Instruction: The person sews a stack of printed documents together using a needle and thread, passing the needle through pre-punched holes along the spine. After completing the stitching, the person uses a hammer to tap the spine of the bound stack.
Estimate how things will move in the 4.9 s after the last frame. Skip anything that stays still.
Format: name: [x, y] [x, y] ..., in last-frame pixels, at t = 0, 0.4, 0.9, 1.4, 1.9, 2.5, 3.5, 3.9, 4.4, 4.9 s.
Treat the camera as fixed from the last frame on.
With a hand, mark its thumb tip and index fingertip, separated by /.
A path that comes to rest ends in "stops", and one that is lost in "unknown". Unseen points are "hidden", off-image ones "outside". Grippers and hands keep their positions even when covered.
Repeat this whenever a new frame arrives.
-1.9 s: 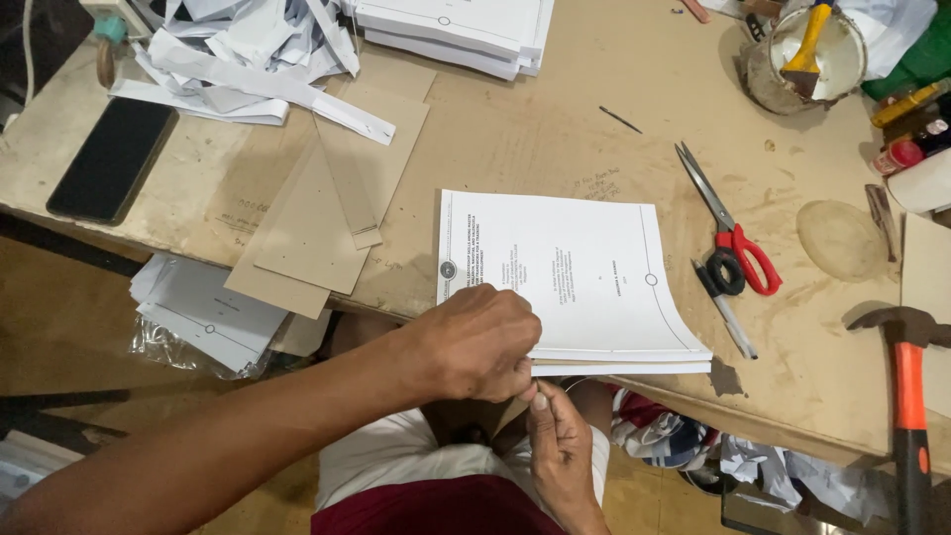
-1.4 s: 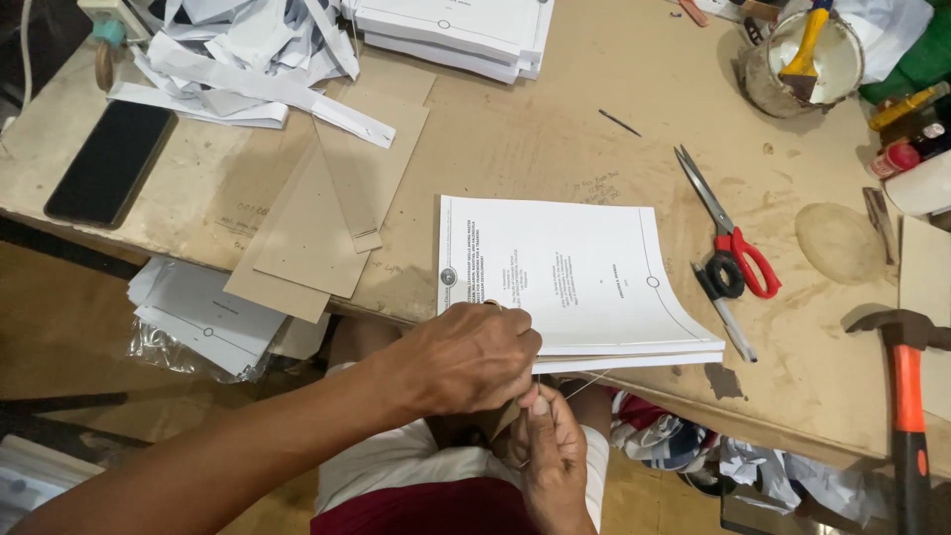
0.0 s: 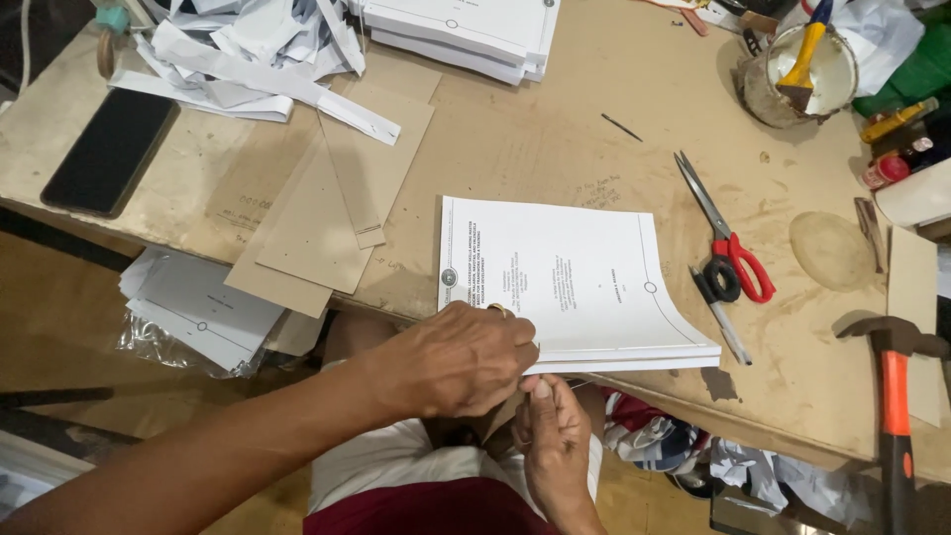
stack of printed pages: [565, 284] [554, 298] [555, 304] [556, 305] [554, 308] [569, 246] [565, 252] [563, 258] [551, 281] [557, 270]
long sewing needle: hidden hidden hidden hidden hidden [544, 289] [830, 232] [814, 294] [802, 339] [802, 339]
white thread: [580, 383] [583, 413] [578, 410] [576, 406] [572, 407] hidden hidden hidden [509, 364] [489, 341]
left hand: [515, 376]/[495, 378] [505, 373]/[498, 387] [513, 393]/[499, 393] [512, 395]/[507, 393] [507, 407]/[503, 410] [508, 297]/[515, 303] [524, 326]/[512, 323] [473, 329]/[505, 334] [464, 400]/[487, 385] [469, 348]/[441, 295]
right hand: [539, 387]/[521, 393] [526, 414]/[512, 418] [525, 408]/[510, 409] [525, 409]/[511, 403] [525, 409]/[512, 414] [670, 357]/[666, 341] [781, 243]/[769, 233] [822, 332]/[838, 321] [540, 354]/[515, 314] [591, 336]/[579, 327]

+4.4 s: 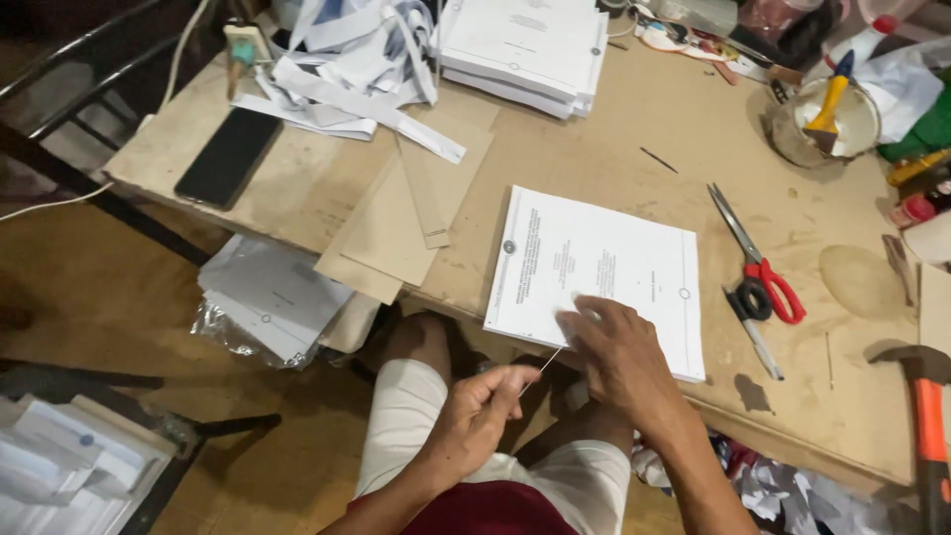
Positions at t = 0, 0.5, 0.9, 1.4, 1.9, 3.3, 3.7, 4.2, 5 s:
white thread: [551, 358] [531, 340] [532, 337] [540, 360] [507, 353] [689, 342] [580, 332] [562, 334] [541, 341]
left hand: [517, 377]/[534, 371] [518, 339]/[494, 291] [511, 331]/[481, 283] [538, 379]/[537, 352] [475, 368]/[479, 369] [539, 357]/[540, 319] [536, 377]/[520, 357] [530, 340]/[545, 356] [509, 356]/[527, 372]
right hand: [582, 348]/[562, 310] [630, 333]/[619, 324] [610, 324]/[601, 323] [640, 302]/[642, 292] [655, 371]/[660, 357] [717, 339]/[709, 340] [704, 334]/[708, 323] [582, 349]/[608, 302] [577, 347]/[591, 325]

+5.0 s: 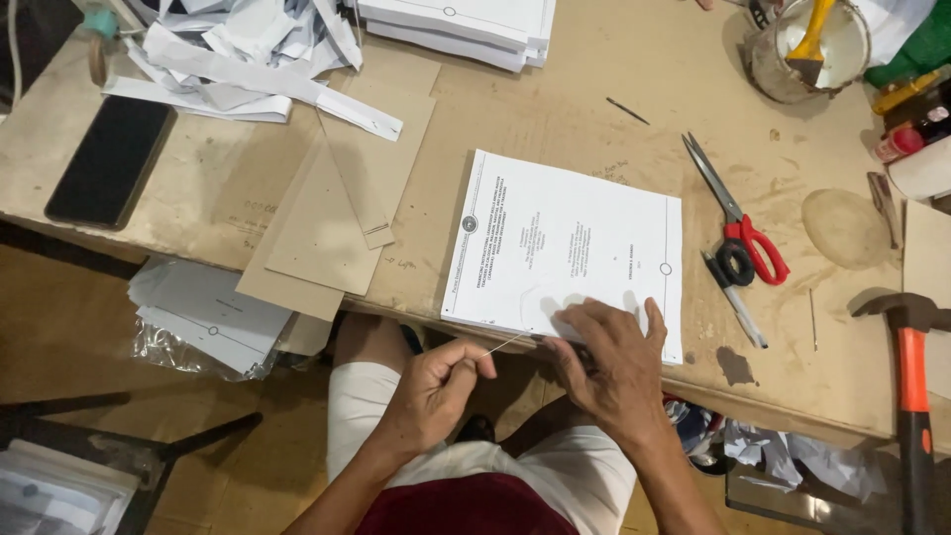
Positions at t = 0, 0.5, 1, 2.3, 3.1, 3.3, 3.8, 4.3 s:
white thread: [505, 343] [530, 339] [536, 336] [502, 350] [457, 356] [459, 358] [457, 355] [551, 338]
left hand: [471, 364]/[492, 380] [490, 339]/[513, 348] [479, 341]/[502, 341] [461, 365]/[458, 388] [384, 379]/[389, 403] [384, 388]/[386, 408] [381, 384]/[385, 406] [468, 341]/[473, 315]
right hand: [546, 343]/[559, 317] [567, 350]/[560, 331] [583, 353]/[589, 337] [593, 273]/[581, 266] [581, 308]/[568, 294] [530, 353]/[524, 325] [535, 329]/[533, 333] [591, 353]/[575, 328]

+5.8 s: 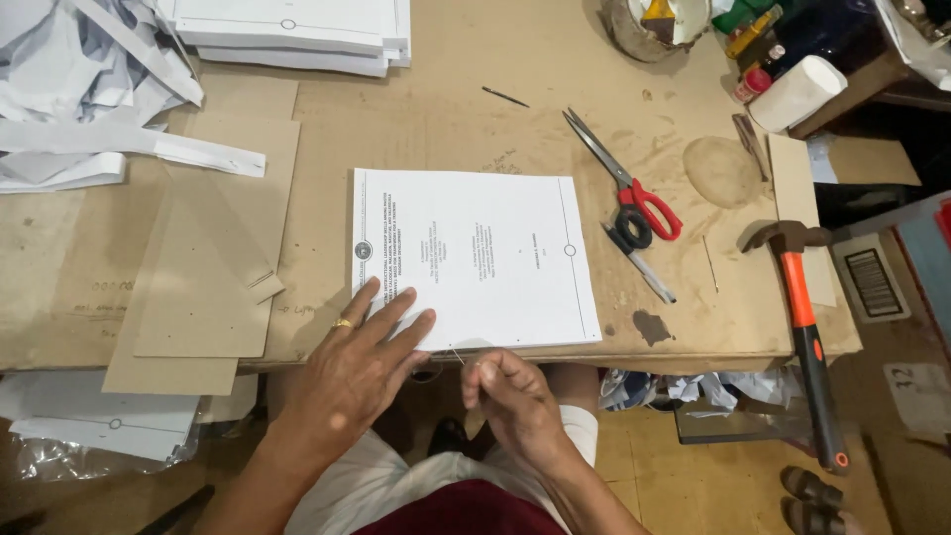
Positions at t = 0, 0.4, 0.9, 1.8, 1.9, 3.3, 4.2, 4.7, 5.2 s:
stack of printed pages: [471, 259] [469, 261] [468, 261] [471, 258] [472, 258] [470, 257] [465, 288] [470, 289] [474, 285]
white thread: [458, 357] [435, 370] [455, 363] [405, 380] [408, 385] [440, 346] [437, 379] [432, 387] [445, 393]
left hand: [421, 357]/[433, 319] [418, 352]/[417, 348] [413, 362]/[411, 369] [418, 366]/[426, 363] [418, 364]/[427, 364] [412, 386]/[399, 385] [432, 394]/[438, 386] [381, 404]/[373, 409] [397, 398]/[392, 372]
right hand: [480, 370]/[476, 388] [490, 381]/[477, 397] [497, 381]/[490, 385] [463, 347]/[462, 351] [460, 344]/[462, 347] [485, 312]/[464, 309] [492, 321]/[468, 315] [476, 344]/[456, 329] [555, 372]/[515, 365]

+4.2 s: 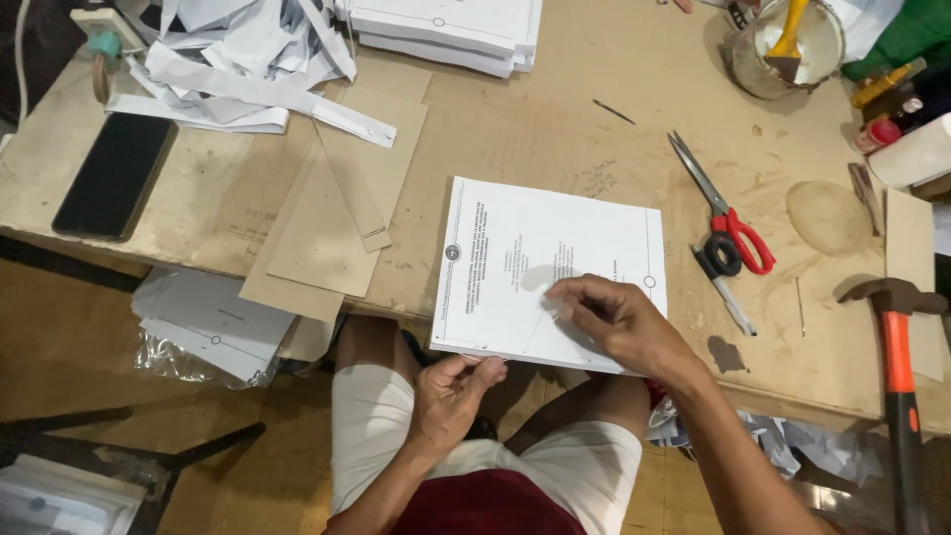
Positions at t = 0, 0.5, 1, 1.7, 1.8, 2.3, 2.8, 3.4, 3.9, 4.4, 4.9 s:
white thread: [532, 330] [521, 340] [531, 349] [518, 327] [517, 321] [513, 320] [508, 329] [538, 339] [548, 355] [587, 356] [587, 356]
left hand: [496, 367]/[502, 363] [446, 368]/[437, 371] [467, 361]/[469, 335] [450, 338]/[448, 315] [448, 339]/[449, 314] [450, 339]/[449, 315] [483, 354]/[473, 337] [479, 325]/[479, 299] [491, 361]/[499, 308] [477, 352]/[491, 299] [524, 345]/[533, 328]
right hand: [568, 311]/[546, 302] [548, 329]/[531, 312] [618, 374]/[580, 358] [527, 354]/[519, 369] [536, 350]/[530, 366] [559, 347]/[561, 356] [534, 305]/[524, 320] [527, 307]/[519, 324] [550, 333]/[533, 343] [559, 343]/[542, 333] [642, 386]/[647, 393]

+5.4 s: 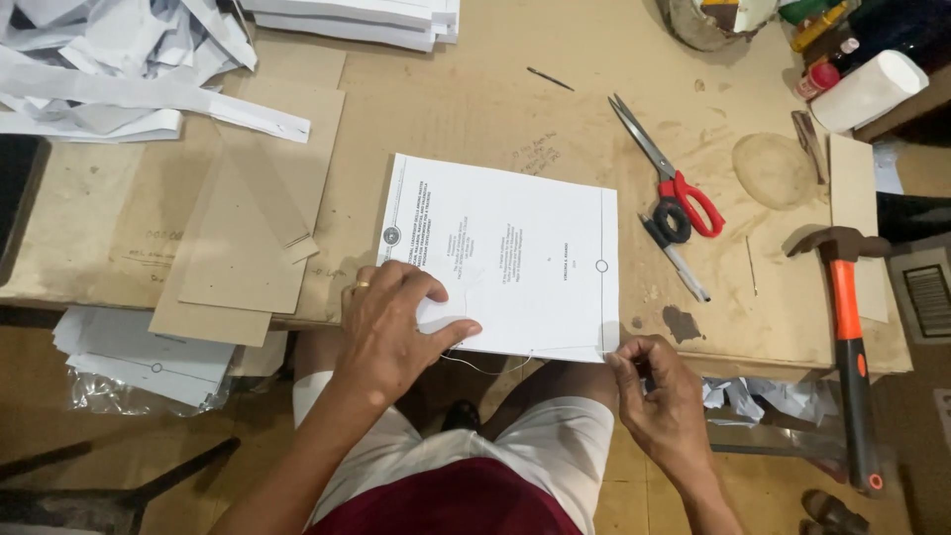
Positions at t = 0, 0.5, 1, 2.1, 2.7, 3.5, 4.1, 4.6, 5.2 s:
white thread: [498, 369] [526, 351] [547, 356] [625, 387] [613, 381] [559, 319] [451, 365] [471, 352] [446, 364]
left hand: [473, 331]/[440, 307] [475, 331]/[436, 307] [476, 326]/[454, 318] [442, 371]/[437, 322] [439, 363]/[438, 329] [437, 384]/[430, 364] [408, 418]/[438, 426] [448, 379]/[428, 417] [386, 380]/[413, 388]
right hand: [612, 359]/[618, 367] [601, 369]/[577, 349] [639, 331]/[637, 310] [437, 352]/[432, 365] [467, 346]/[481, 339] [562, 344]/[553, 350] [494, 386]/[490, 411] [463, 278]/[487, 316] [481, 274]/[502, 313]

